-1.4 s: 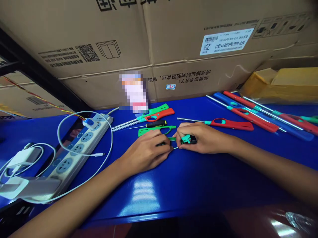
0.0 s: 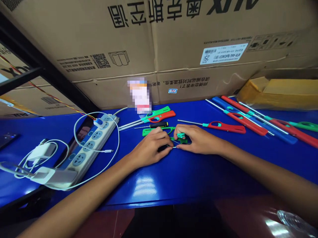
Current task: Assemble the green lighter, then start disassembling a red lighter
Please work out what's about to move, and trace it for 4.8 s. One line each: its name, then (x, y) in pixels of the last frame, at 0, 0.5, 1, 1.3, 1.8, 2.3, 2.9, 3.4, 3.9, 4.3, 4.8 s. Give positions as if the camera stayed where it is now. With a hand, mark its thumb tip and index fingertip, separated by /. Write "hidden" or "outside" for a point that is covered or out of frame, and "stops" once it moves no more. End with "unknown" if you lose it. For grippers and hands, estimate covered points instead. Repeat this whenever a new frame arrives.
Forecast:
green lighter half with fuel tank: (173, 139) (173, 141) (172, 139) (171, 139) (167, 140) stops
teal lighter trigger: (181, 136) (181, 135) (181, 137) (182, 137) (182, 134) (177, 133) (174, 135) (169, 143) (172, 139) stops
left hand: (172, 148)/(174, 148) (172, 146)/(173, 148) (171, 147)/(173, 146) (169, 146)/(171, 146) (161, 141)/(168, 139) (164, 141)/(167, 142) (165, 140)/(167, 141) (164, 137)/(167, 136) (165, 135)/(166, 136) (166, 136)/(166, 136) (168, 139)/(166, 138)
right hand: (178, 145)/(179, 141) (177, 144)/(177, 141) (176, 145)/(177, 142) (176, 146)/(177, 142) (178, 146)/(176, 138) (178, 136)/(175, 137) (176, 140)/(175, 140) (174, 148)/(171, 147) (175, 142)/(175, 143) (175, 142)/(176, 145) (173, 141)/(171, 143)

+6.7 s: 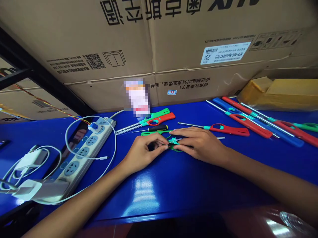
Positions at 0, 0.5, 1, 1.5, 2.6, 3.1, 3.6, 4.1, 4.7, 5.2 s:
teal lighter trigger: (173, 141) (177, 143) (180, 142) (181, 140) (178, 141) (178, 140) (177, 140) (177, 139) (175, 142) (174, 142)
black igniter assembly with metal nozzle: (186, 141) (188, 143) (191, 140) (194, 138) (190, 139) (189, 139) stops
right hand: (176, 147)/(176, 147) (178, 147)/(178, 152) (181, 142)/(188, 149) (183, 139)/(193, 148) (177, 135)/(177, 151) (179, 136)/(182, 148) (177, 134)/(183, 149) (177, 134)/(189, 146) (176, 137)/(177, 152) (176, 139)/(183, 149)

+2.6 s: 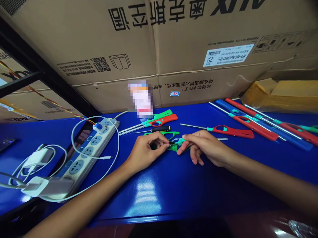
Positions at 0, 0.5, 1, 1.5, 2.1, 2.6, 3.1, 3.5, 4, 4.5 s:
right hand: (179, 136)/(180, 152) (182, 137)/(185, 149) (179, 135)/(185, 150) (180, 135)/(192, 147) (178, 138)/(179, 153) (179, 140)/(186, 150) (179, 140)/(189, 150) (178, 139)/(187, 150) (178, 142)/(184, 152) (179, 140)/(182, 155)

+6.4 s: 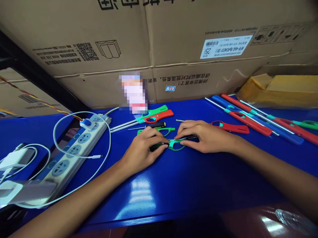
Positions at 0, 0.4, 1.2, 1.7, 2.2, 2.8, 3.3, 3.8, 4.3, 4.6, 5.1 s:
green lighter half with fuel tank: (167, 145) (167, 145) (166, 144) (167, 145) (166, 144) (168, 146) (169, 146) (169, 145) (172, 145) (173, 145) (176, 147)
teal lighter trigger: (172, 143) (172, 144) (171, 144) (171, 143) (171, 143) (172, 145) (173, 146) (174, 145) (176, 146) (177, 146) (179, 145)
left hand: (167, 145)/(171, 143) (167, 145)/(170, 144) (165, 145)/(168, 145) (166, 145)/(169, 145) (166, 146)/(169, 146) (166, 151)/(169, 150) (167, 150)/(173, 148) (169, 150)/(172, 148) (173, 150)/(173, 149) (174, 149)/(173, 147) (174, 150)/(175, 149)
right hand: (180, 144)/(175, 143) (180, 142)/(177, 143) (183, 146)/(179, 146) (186, 143)/(178, 145) (186, 143)/(181, 146) (183, 146)/(181, 145) (179, 144)/(177, 145) (178, 145)/(178, 144) (182, 145)/(180, 145) (183, 146)/(178, 144) (185, 147)/(177, 146)

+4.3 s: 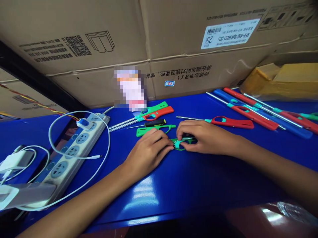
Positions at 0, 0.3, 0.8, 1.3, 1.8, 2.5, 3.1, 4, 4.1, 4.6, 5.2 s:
green lighter half with fuel tank: (172, 143) (174, 143) (176, 144) (179, 144) (176, 143) (166, 141) (165, 142) (166, 143) (165, 144) (166, 144) (165, 147)
teal lighter trigger: (177, 144) (178, 143) (180, 143) (182, 142) (180, 143) (172, 140) (175, 142) (175, 143) (174, 143) (175, 144) (171, 147)
left hand: (173, 148)/(174, 147) (175, 147)/(173, 145) (175, 148)/(175, 147) (178, 147)/(179, 146) (174, 147)/(178, 146) (168, 142)/(170, 136) (165, 141)/(167, 138) (161, 144)/(165, 143) (161, 143)/(165, 140) (165, 145)/(166, 143) (165, 145)/(165, 147)
right hand: (183, 143)/(181, 142) (184, 143)/(179, 141) (186, 145)/(178, 144) (187, 145)/(180, 143) (186, 143)/(179, 143) (178, 141)/(173, 143) (177, 143)/(175, 142) (177, 143)/(176, 143) (177, 143)/(177, 144) (177, 143)/(177, 145) (177, 145)/(176, 150)

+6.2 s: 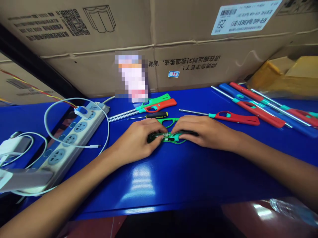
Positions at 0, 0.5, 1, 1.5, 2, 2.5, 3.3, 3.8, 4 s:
green lighter cover half: (165, 122) (165, 122) (165, 122) (165, 122) (165, 122) (159, 119) (162, 116) (164, 115) (162, 118)
teal lighter trigger: (176, 138) (179, 134) (184, 122) (186, 118) hidden hidden hidden hidden hidden
black igniter assembly with metal nozzle: (190, 134) (191, 132) (194, 125) (196, 132) (191, 133) (186, 135) (190, 124) (193, 121) (194, 120)
left hand: (162, 137)/(168, 135) (162, 135)/(169, 130) (169, 136)/(171, 133) (141, 110)/(142, 108) (156, 123)/(163, 117) (151, 124)/(156, 120) (156, 120)/(158, 118) (158, 111)/(160, 117) (157, 113)/(160, 118)
right hand: (180, 137)/(174, 138) (183, 136)/(176, 135) (184, 127)/(179, 126) (185, 122)/(181, 121) (180, 125)/(176, 120) (177, 141)/(174, 138) (180, 124)/(177, 126) (181, 120)/(180, 123) (181, 120)/(180, 122)

